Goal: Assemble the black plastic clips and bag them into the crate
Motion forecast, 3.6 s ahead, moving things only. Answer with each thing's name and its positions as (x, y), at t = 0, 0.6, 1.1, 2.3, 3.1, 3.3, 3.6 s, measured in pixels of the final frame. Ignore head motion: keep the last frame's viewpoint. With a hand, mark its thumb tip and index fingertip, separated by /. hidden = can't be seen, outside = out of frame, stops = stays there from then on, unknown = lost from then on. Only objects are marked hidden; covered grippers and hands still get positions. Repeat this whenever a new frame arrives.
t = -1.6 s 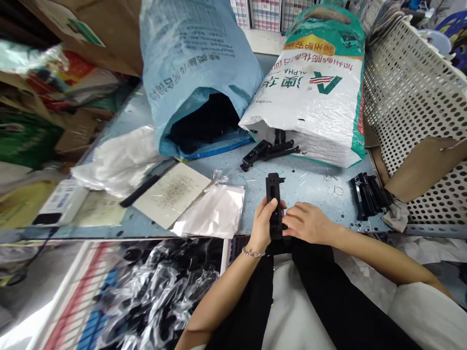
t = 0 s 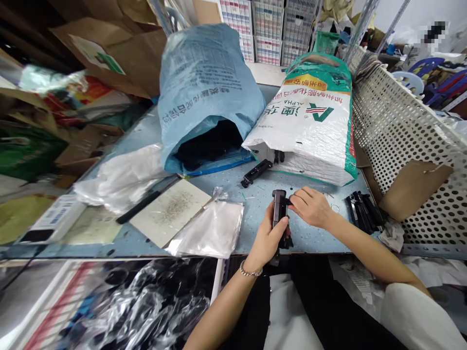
black plastic clip: (278, 218) (266, 213) (273, 219) stops
black plastic clip: (257, 172) (257, 172) (252, 173) (269, 231) (271, 229) (262, 224) (261, 219)
left hand: (287, 217)/(280, 203) (267, 205)/(269, 208) (264, 212)/(259, 201) (274, 218)/(270, 211) (275, 216)/(271, 209) (263, 206)/(260, 204) (260, 201)/(258, 204)
right hand: (288, 206)/(290, 203) (272, 240)/(282, 237) (260, 173)/(255, 168) (281, 217)/(287, 214) (278, 209)/(285, 216) (272, 230)/(278, 230) (268, 243)/(275, 243)

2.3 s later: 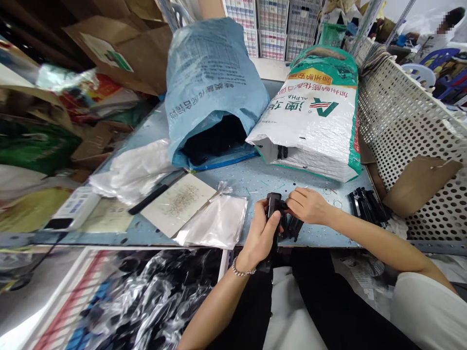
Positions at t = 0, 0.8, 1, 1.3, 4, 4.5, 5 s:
black plastic clip: (272, 224) (274, 221) (265, 217) (265, 213) (262, 194) (258, 198) (287, 224)
left hand: (277, 211)/(274, 205) (278, 209)/(275, 203) (267, 199)/(264, 198) (264, 195)/(262, 198) unknown
right hand: (284, 210)/(290, 208) (281, 202)/(287, 210) (275, 223)/(281, 223) (271, 236)/(278, 236) (274, 216)/(274, 215) (268, 206)/(274, 213) (283, 156)/(283, 162)

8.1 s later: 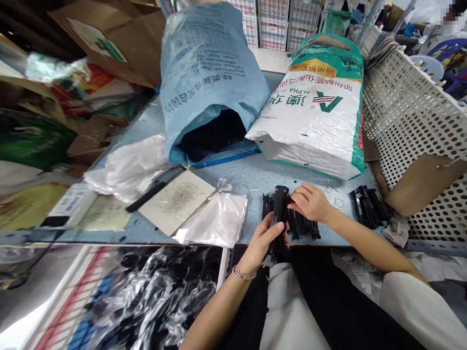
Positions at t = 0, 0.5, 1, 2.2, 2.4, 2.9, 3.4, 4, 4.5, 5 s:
black plastic clip: (268, 207) (268, 207) (268, 207) (268, 207) (268, 207) (268, 207) (268, 207) (268, 207) (268, 207) (266, 220)
black plastic clip: (279, 220) (262, 206) (258, 209) (234, 206) (216, 206) (232, 196) (240, 192) (240, 232) (211, 225) hidden
clear plastic bag: hidden hidden hidden (211, 220) (207, 220) (212, 219) (215, 218) (221, 213) (211, 219) hidden
left hand: (285, 221)/(286, 224) (266, 206)/(272, 209) (259, 207)/(259, 204) (222, 226)/(218, 232) (223, 228)/(218, 235) (224, 228)/(218, 235) (205, 232)/(206, 235) (207, 229)/(208, 207) (216, 259)/(222, 240) (131, 306)/(125, 322)
right hand: (286, 206)/(290, 202) (272, 232)/(276, 228) (303, 216)/(293, 209) (239, 222)/(236, 225) (226, 217)/(227, 220) (236, 207)/(237, 211) (242, 206)/(245, 207) (253, 231)/(241, 245) (236, 268)/(227, 251) (282, 226)/(279, 215)

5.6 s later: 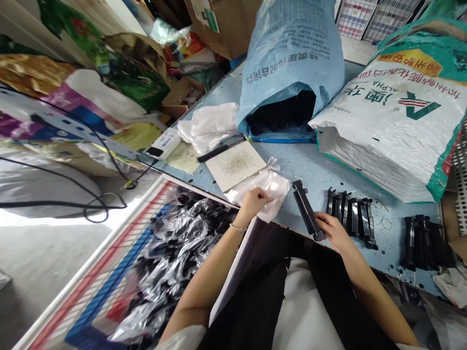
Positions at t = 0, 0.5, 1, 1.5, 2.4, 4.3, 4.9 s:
black plastic clip: (352, 216) (352, 216) (352, 216) (352, 216) (352, 216) (333, 211) (281, 209)
black plastic clip: (336, 206) (336, 206) (336, 206) (336, 211) (302, 206) hidden hidden
black plastic clip: (307, 210) (284, 206) (287, 203) hidden hidden hidden hidden
clear plastic bag: (268, 193) (268, 192) (281, 194) hidden hidden hidden hidden
left hand: (271, 195)/(265, 200) (255, 194)/(262, 189) (289, 238)/(302, 224) (181, 240)/(174, 249) (273, 197)/(270, 201) (255, 208)/(256, 207) (261, 194)/(263, 195)
right hand: (312, 220)/(309, 221) (286, 215)/(278, 216) (287, 226)/(284, 220) (333, 226)/(341, 224) (304, 217)/(304, 222) (340, 221)/(342, 220) (290, 218)/(283, 222)

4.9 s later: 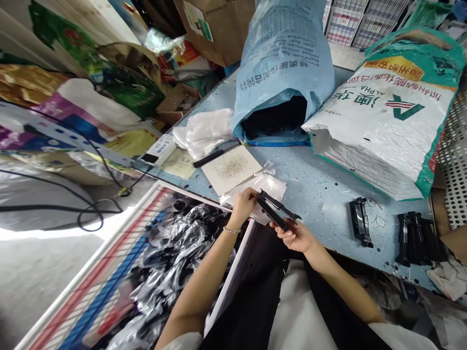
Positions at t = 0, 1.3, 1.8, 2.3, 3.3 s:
black plastic clip: (360, 221) (360, 221) (360, 221) (334, 207) (277, 213)
black plastic clip: (276, 210) (306, 221) (261, 210) hidden hidden
clear plastic bag: (264, 194) (295, 192) (249, 202) hidden hidden
left hand: (256, 197)/(259, 198) (272, 215)/(275, 201) (257, 227)/(260, 217) (180, 236)/(183, 237) (254, 195)/(261, 192)
right hand: (286, 219)/(279, 224) (303, 227)/(289, 230) (306, 230)/(301, 220) (340, 213)/(334, 206) (285, 223)/(276, 223)

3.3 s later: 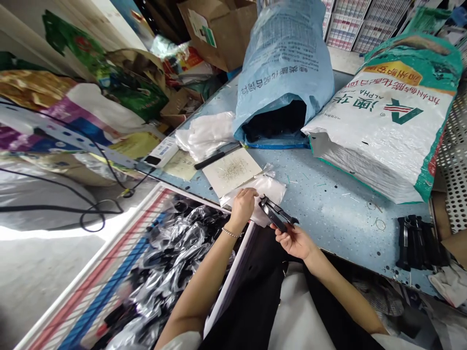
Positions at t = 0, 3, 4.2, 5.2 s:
black plastic clip: hidden hidden (328, 216) (321, 198)
black plastic clip: hidden hidden (380, 178) (337, 217)
white and green woven sack: (385, 113) (404, 126) (420, 126) (420, 126)
right hand: (284, 225)/(275, 225) (355, 170)/(356, 162) (321, 249)/(327, 246) (361, 202)/(354, 206)

